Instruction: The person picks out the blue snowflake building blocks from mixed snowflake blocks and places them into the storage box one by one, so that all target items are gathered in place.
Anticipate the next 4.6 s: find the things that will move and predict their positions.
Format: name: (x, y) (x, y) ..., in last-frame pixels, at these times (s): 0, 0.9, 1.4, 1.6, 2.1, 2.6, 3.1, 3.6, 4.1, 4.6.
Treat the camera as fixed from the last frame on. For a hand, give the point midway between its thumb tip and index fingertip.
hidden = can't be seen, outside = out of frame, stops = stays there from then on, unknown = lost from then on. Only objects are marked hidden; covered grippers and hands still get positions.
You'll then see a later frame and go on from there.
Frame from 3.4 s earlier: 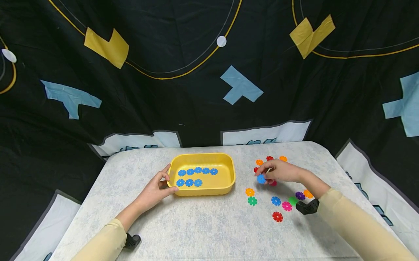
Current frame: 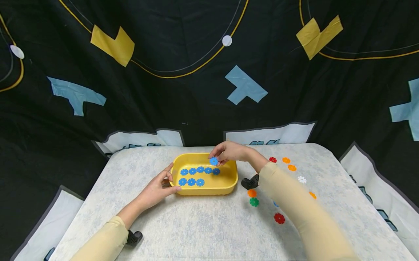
blue snowflake block: (214, 161) (210, 175) (210, 180) stops
right hand: (209, 159) (206, 172) (205, 177) (205, 177) (204, 178) (205, 178) (206, 177) (206, 175) (207, 169) (217, 162)

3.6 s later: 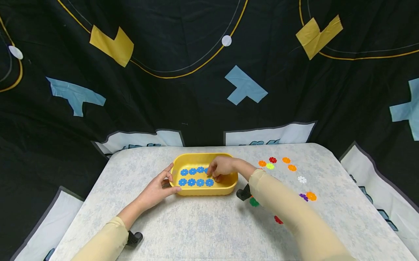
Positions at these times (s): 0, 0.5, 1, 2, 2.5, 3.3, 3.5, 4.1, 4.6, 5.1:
right hand: (206, 175) (207, 170) (217, 162) (249, 164) (256, 172) (262, 186) (263, 188) (270, 195) (271, 199) (272, 200)

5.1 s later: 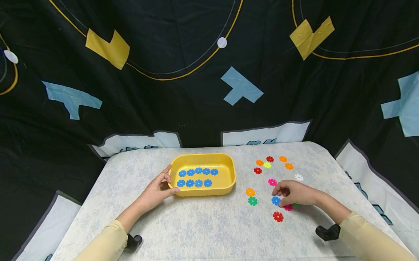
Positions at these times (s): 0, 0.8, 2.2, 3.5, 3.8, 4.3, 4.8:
blue snowflake block: (276, 201) (276, 201) (273, 200) (272, 199) (272, 196) (271, 190) (268, 184)
right hand: (270, 199) (269, 199) (267, 199) (266, 195) (267, 193) (265, 187) (262, 180)

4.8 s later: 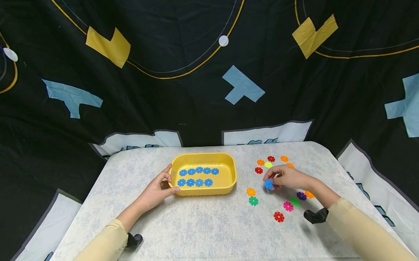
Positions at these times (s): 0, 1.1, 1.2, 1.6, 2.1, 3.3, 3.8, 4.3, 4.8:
blue snowflake block: (269, 184) (255, 166) (253, 165) (247, 163) (236, 161) (216, 167) (213, 173) (215, 176) (216, 179)
right hand: (263, 180) (249, 163) (247, 162) (240, 160) (230, 158) (211, 164) (209, 170) (211, 173) (212, 175)

